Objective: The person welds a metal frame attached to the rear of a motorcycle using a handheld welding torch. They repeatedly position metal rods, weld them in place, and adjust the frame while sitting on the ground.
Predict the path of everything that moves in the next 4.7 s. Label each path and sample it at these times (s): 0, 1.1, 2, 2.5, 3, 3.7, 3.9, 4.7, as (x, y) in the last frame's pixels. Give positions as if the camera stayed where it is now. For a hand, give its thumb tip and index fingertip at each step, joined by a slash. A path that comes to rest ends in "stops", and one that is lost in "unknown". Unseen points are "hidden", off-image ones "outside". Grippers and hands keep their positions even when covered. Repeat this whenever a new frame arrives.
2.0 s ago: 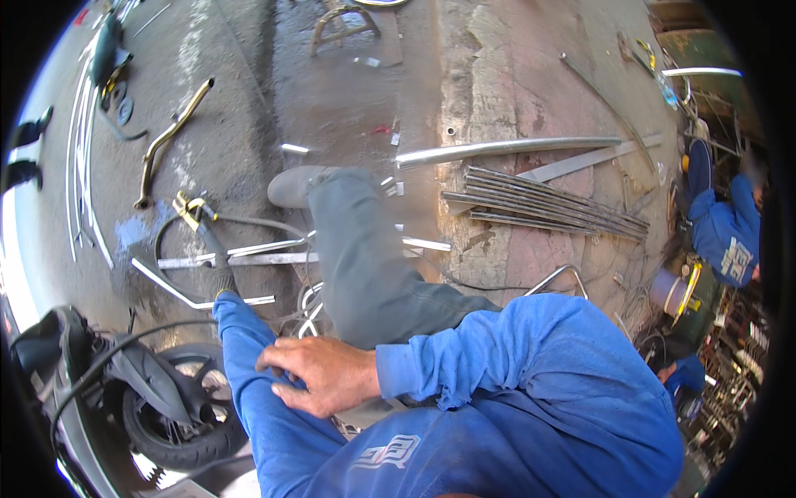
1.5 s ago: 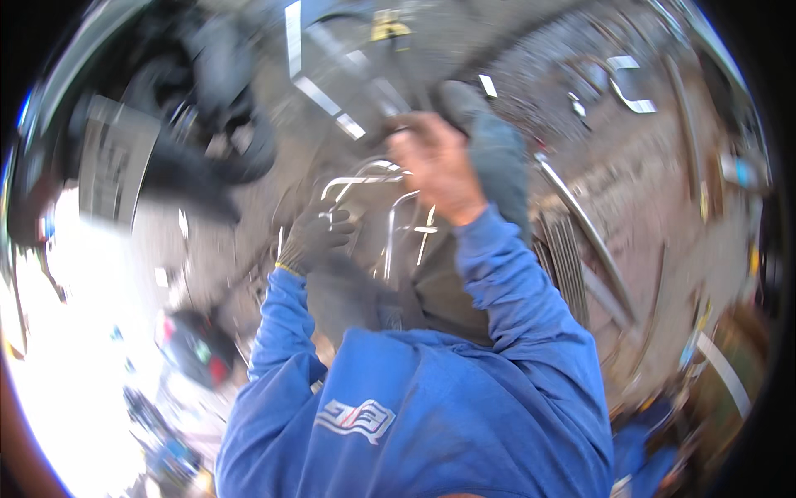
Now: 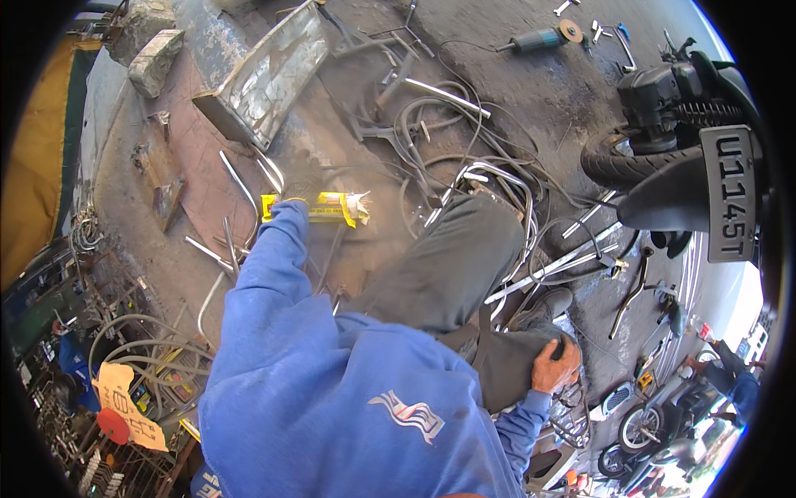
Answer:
yellow-handled long-nose pliers: hidden hidden outside outside outside (527, 35) (478, 185) (661, 432)
left hand: (319, 167)/(312, 156) (330, 147)/(333, 134) (333, 129)/(332, 120) (295, 154)/(292, 143) (296, 156)/(290, 150) (314, 141)/(310, 135) (329, 86)/(335, 79) unknown
right hand: (553, 342)/(564, 337) (392, 118)/(397, 109) (598, 157)/(606, 147) (553, 49)/(556, 44) (549, 7)/(543, 2) (545, 5)/(528, 20) (486, 133)/(457, 137) (658, 401)/(651, 390)

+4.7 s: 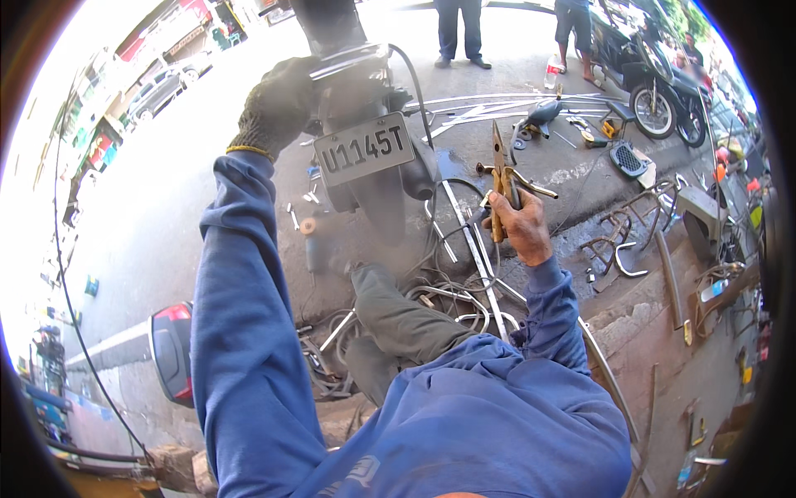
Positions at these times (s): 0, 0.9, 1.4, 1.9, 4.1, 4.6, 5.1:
yellow-handled long-nose pliers: (500, 184) (394, 125) (403, 115) (407, 112) (468, 178) (509, 225) (508, 210)
left hand: (305, 79)/(314, 61) (327, 83)/(330, 62) stops
right hand: (485, 198)/(489, 202) (402, 121)/(381, 115) (417, 105)/(394, 112) (421, 109)/(399, 115) (459, 178)/(466, 185) (517, 219)/(512, 233) (510, 208)/(504, 219)

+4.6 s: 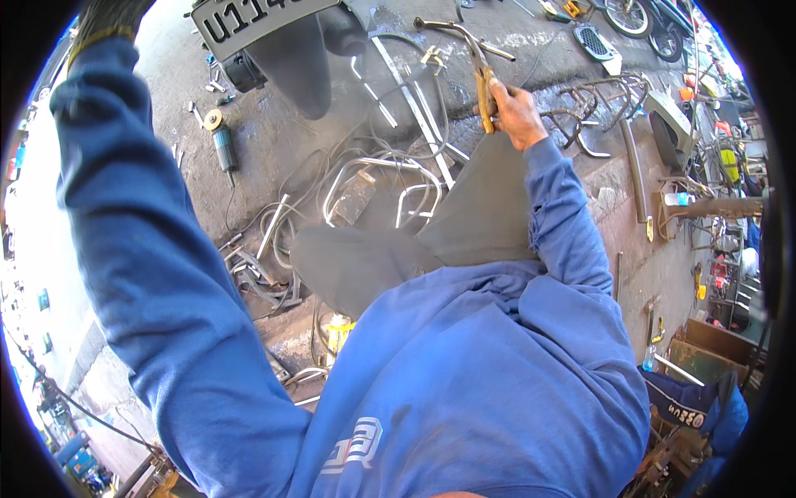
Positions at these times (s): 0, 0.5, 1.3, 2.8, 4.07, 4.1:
yellow-handled long-nose pliers: (483, 85) (462, 73) (529, 73) (499, 66) (484, 38) (486, 40)
long bent steel tube: (442, 139) (442, 139) (442, 139) (377, 45) (358, 81) (359, 80)
right hand: (489, 78)/(480, 94) (466, 65)/(458, 77) (540, 79)/(528, 83) (508, 67)/(496, 72) (492, 39)/(480, 46) (495, 41)/(483, 47)

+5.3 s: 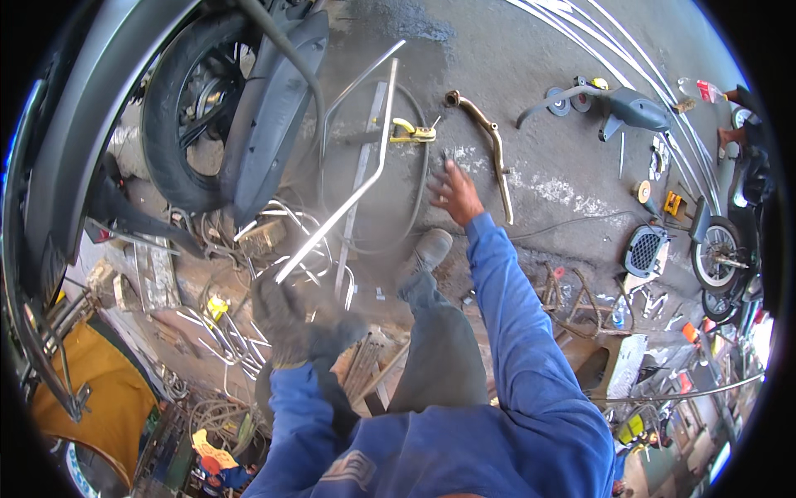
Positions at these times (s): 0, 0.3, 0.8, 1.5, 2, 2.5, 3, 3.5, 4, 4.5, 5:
long bent steel tube: (367, 184) (340, 245) (232, 241) (199, 221) (147, 149) (159, 168) (150, 178) (152, 182) (148, 162) (140, 170) (146, 173)
left hand: (272, 281)/(274, 271) (201, 359)/(204, 340) (196, 376)/(187, 367) (153, 313)/(141, 316) (100, 276)/(85, 283) (72, 343)/(73, 330) (74, 318)/(75, 305) (78, 320)/(74, 305) (113, 258)/(94, 265) (89, 275)/(101, 261) (93, 297)/(106, 265)
right hand: (446, 166)/(446, 167) (428, 120)/(413, 118) (321, 73)/(324, 80) outside/(276, 8) outside outside outside outside outside outside outside

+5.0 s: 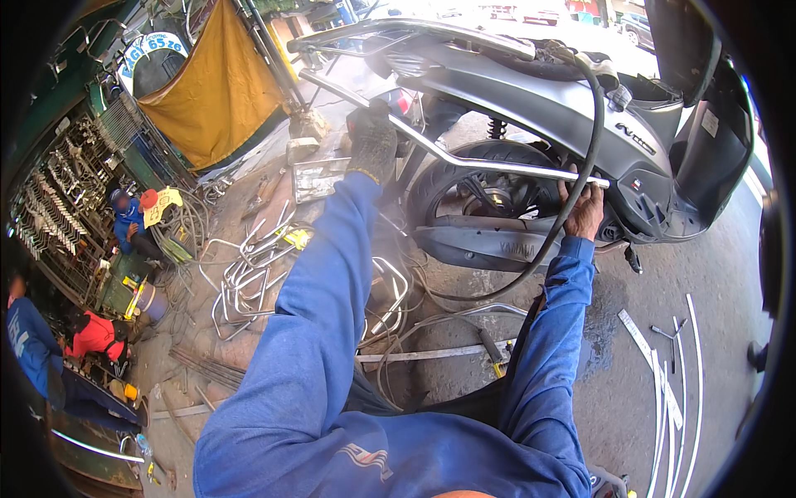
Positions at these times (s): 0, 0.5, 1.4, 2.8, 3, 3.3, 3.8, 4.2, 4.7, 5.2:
yellow-handled long-nose pliers: hidden hidden hidden hidden hidden (465, 432) (447, 395) (427, 352) (392, 276) (325, 257)
long bent steel tube: (442, 154) (444, 143) (446, 147) (251, 281) (282, 285) (307, 291) (305, 298) (324, 261) (327, 262) (324, 278)
left hand: (380, 98)/(393, 115) (411, 100)/(408, 106) (412, 107)/(409, 118) (200, 211)/(213, 220) (213, 219)/(222, 231) (275, 227)/(283, 242) (288, 230)/(294, 243) (306, 225)/(316, 232) (331, 239)/(343, 237) (334, 260)/(334, 252)
right hand: (595, 185)/(593, 174) (594, 182)/(594, 174) (594, 177)/(589, 170) (617, 214)/(593, 202) (498, 309)/(492, 310) (476, 354)/(480, 358) (466, 433)/(470, 432) (477, 444)/(474, 437) (424, 293)/(404, 267) (345, 229)/(350, 203)

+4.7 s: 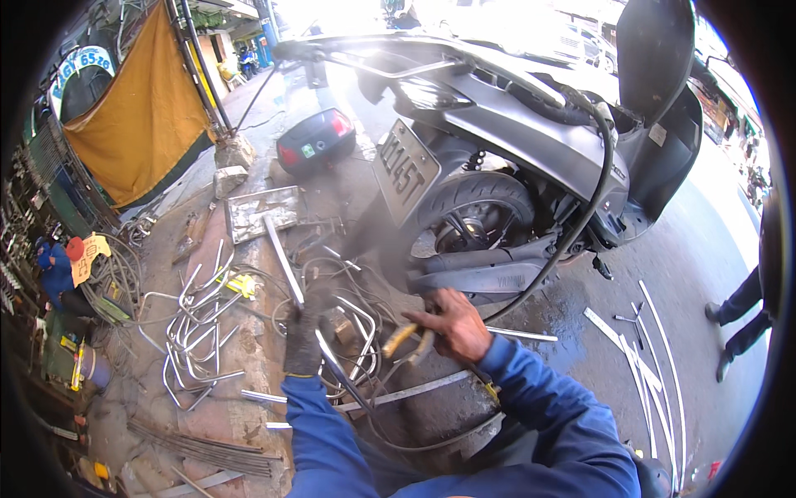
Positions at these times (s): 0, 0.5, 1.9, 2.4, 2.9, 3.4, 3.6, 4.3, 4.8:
yellow-handled long-nose pliers: (410, 337) (333, 332) (325, 162) (331, 159) (340, 150) (337, 123) stops
long bent steel tube: (311, 324) (313, 345) (290, 336) (289, 331) stops
left hand: (313, 298)/(321, 291) (323, 322)/(317, 312) (298, 309)/(301, 300) stops
right hand: (427, 340)/(404, 318) (332, 286)/(331, 254) (340, 193)/(333, 181) (343, 198)/(344, 182) (350, 187)/(351, 173) (347, 161)/(350, 156) (344, 156)/(351, 157) (343, 153)/(355, 162) (349, 155)/(359, 138)

